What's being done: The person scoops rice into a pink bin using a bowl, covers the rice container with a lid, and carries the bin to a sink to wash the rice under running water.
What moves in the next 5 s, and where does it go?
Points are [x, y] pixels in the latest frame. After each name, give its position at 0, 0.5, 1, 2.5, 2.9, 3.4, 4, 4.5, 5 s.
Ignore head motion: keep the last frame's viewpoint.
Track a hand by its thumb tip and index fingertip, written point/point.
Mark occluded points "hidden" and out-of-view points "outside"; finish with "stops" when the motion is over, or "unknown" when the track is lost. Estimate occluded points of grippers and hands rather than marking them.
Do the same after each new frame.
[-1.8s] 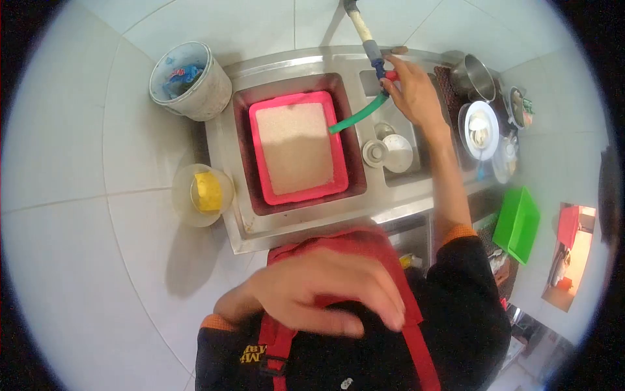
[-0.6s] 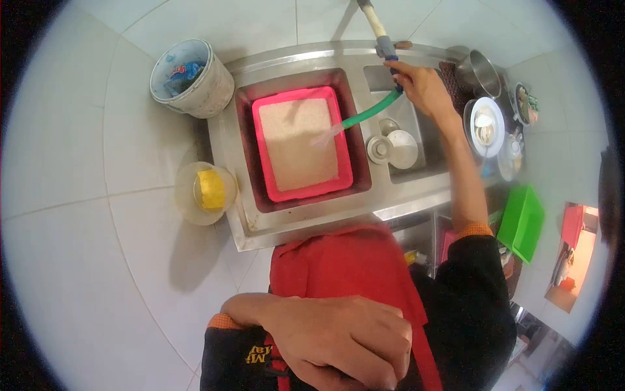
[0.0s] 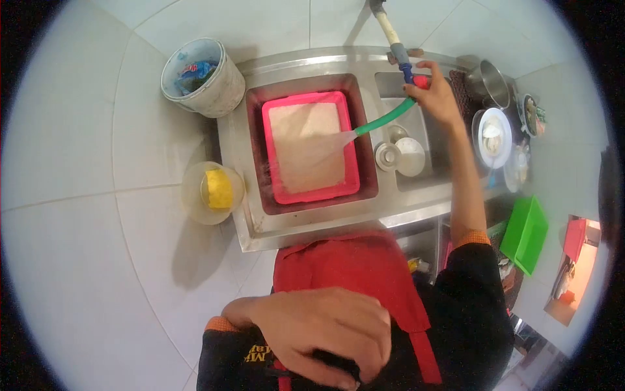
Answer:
red tap handle: [421, 81] [415, 77] [402, 79] [412, 78] [407, 78] [412, 79] [421, 87] stops
left hand: [351, 383]/[366, 372] [293, 253]/[294, 233] [277, 234]/[277, 220] [279, 203]/[280, 199] [276, 205]/[277, 201] [280, 203]/[281, 199] [288, 168]/[290, 169] [295, 158]/[301, 162] [309, 147]/[310, 151]
right hand: [411, 83]/[415, 63] [400, 77]/[390, 69] [387, 77]/[389, 74] [402, 75]/[405, 63] [398, 75]/[399, 60] [403, 74]/[400, 62] [352, 150]/[347, 149] [326, 153]/[326, 156] [318, 154]/[321, 153]

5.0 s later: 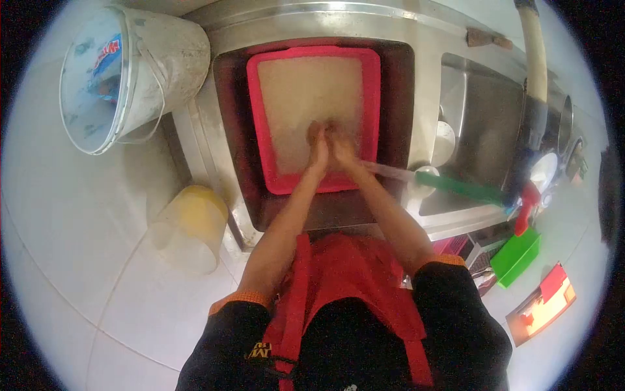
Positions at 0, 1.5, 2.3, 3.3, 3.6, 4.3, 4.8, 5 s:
red tap handle: [527, 204] [527, 204] [527, 204] [524, 204] [523, 206] [518, 184] [528, 195] [528, 195]
left hand: [315, 122]/[316, 120] [318, 136]/[321, 137] [288, 144]/[293, 142] [284, 142]/[280, 139] [284, 141]/[284, 140] [287, 140]/[290, 141] [289, 139]/[281, 139] [286, 140]/[279, 140]
right hand: [327, 130]/[330, 124] [324, 143]/[320, 140] [511, 223]/[524, 227] [516, 234]/[522, 198] [515, 237]/[522, 198] [507, 168]/[499, 148] [319, 117]/[319, 99] [317, 103]/[320, 85]

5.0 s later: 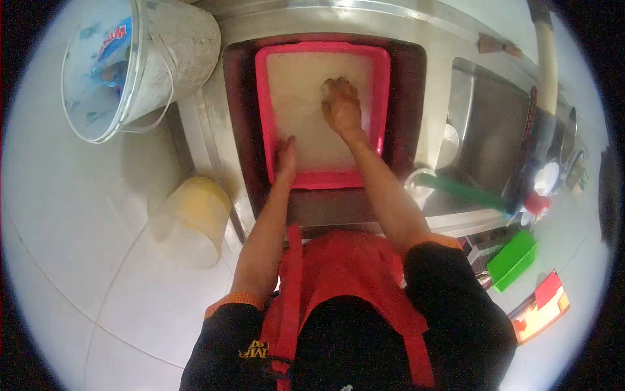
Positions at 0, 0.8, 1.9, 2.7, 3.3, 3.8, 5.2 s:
left hand: [291, 135]/[284, 134] [319, 125]/[324, 118] [333, 125]/[336, 117] [322, 124]/[331, 122] [299, 123]/[296, 125] [307, 125]/[302, 124] [296, 121]/[290, 120]
right hand: [325, 99]/[329, 80] [329, 124]/[325, 124] [343, 120]/[332, 124] [336, 123]/[325, 124] [339, 123]/[344, 121] [325, 108]/[333, 89] [344, 114]/[350, 107]

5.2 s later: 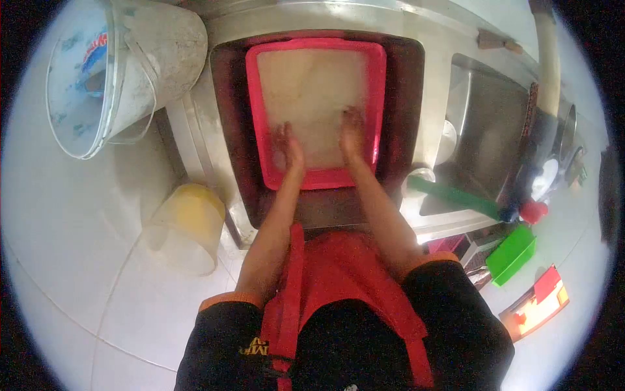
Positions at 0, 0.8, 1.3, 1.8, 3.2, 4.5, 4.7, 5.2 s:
left hand: [289, 120]/[284, 119] [286, 131]/[285, 128] [281, 122]/[278, 121] [277, 124]/[280, 127] [277, 124]/[282, 125] [276, 125]/[281, 126] [276, 125]/[284, 125] [302, 112]/[317, 108]
right hand: [339, 112]/[344, 105] [279, 92]/[284, 71] [308, 95]/[321, 80] [266, 77]/[271, 55] [286, 85]/[292, 77] [325, 64]/[339, 54] [305, 85]/[316, 79] [319, 117]/[319, 112]

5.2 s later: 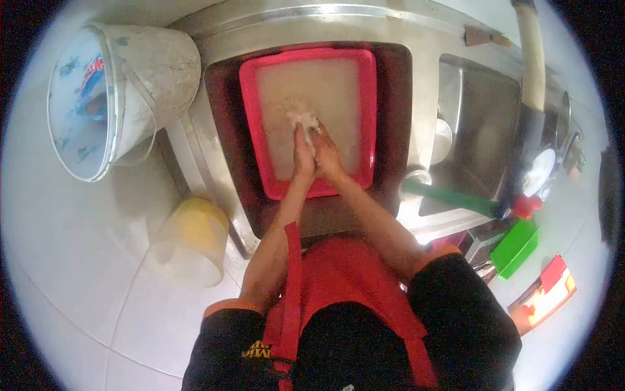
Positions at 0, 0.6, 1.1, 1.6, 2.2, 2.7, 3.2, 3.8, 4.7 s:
red tap handle: [526, 205] [526, 205] [526, 205] [530, 221] [525, 202] [527, 195] [523, 191] [522, 191] [524, 205]
left hand: [297, 123]/[311, 117] [281, 146]/[284, 139] [279, 151]/[287, 144] [279, 153]/[286, 147] [278, 154]/[287, 151] [278, 153]/[288, 149] [278, 155]/[288, 149] [275, 156]/[285, 150] [294, 136]/[303, 135]
right hand: [314, 126]/[314, 122] [315, 152]/[317, 133] [476, 241]/[499, 234] [528, 232]/[540, 218] [521, 221]/[525, 222] [529, 220]/[536, 209] [529, 218]/[536, 204] [522, 217]/[530, 210] [319, 136]/[317, 131]

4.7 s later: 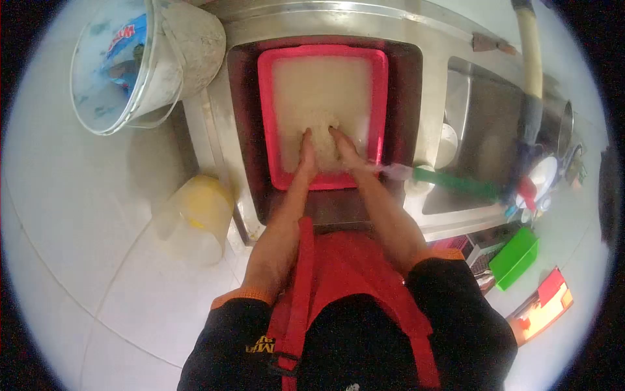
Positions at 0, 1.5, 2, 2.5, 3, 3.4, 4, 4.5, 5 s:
left hand: [305, 127]/[313, 129] [300, 121]/[305, 125] [336, 138]/[338, 130] [295, 131]/[299, 132] [326, 132]/[330, 130] [331, 132]/[335, 127] [318, 126]/[328, 126] [327, 125]/[330, 117] [297, 123]/[300, 121]
right hand: [328, 130]/[327, 126] [343, 129]/[332, 129] [340, 135]/[328, 135] [346, 135]/[354, 139] [338, 136]/[330, 133] [350, 125]/[341, 123] [339, 124]/[337, 121] [344, 126]/[333, 126] [345, 114]/[337, 113]

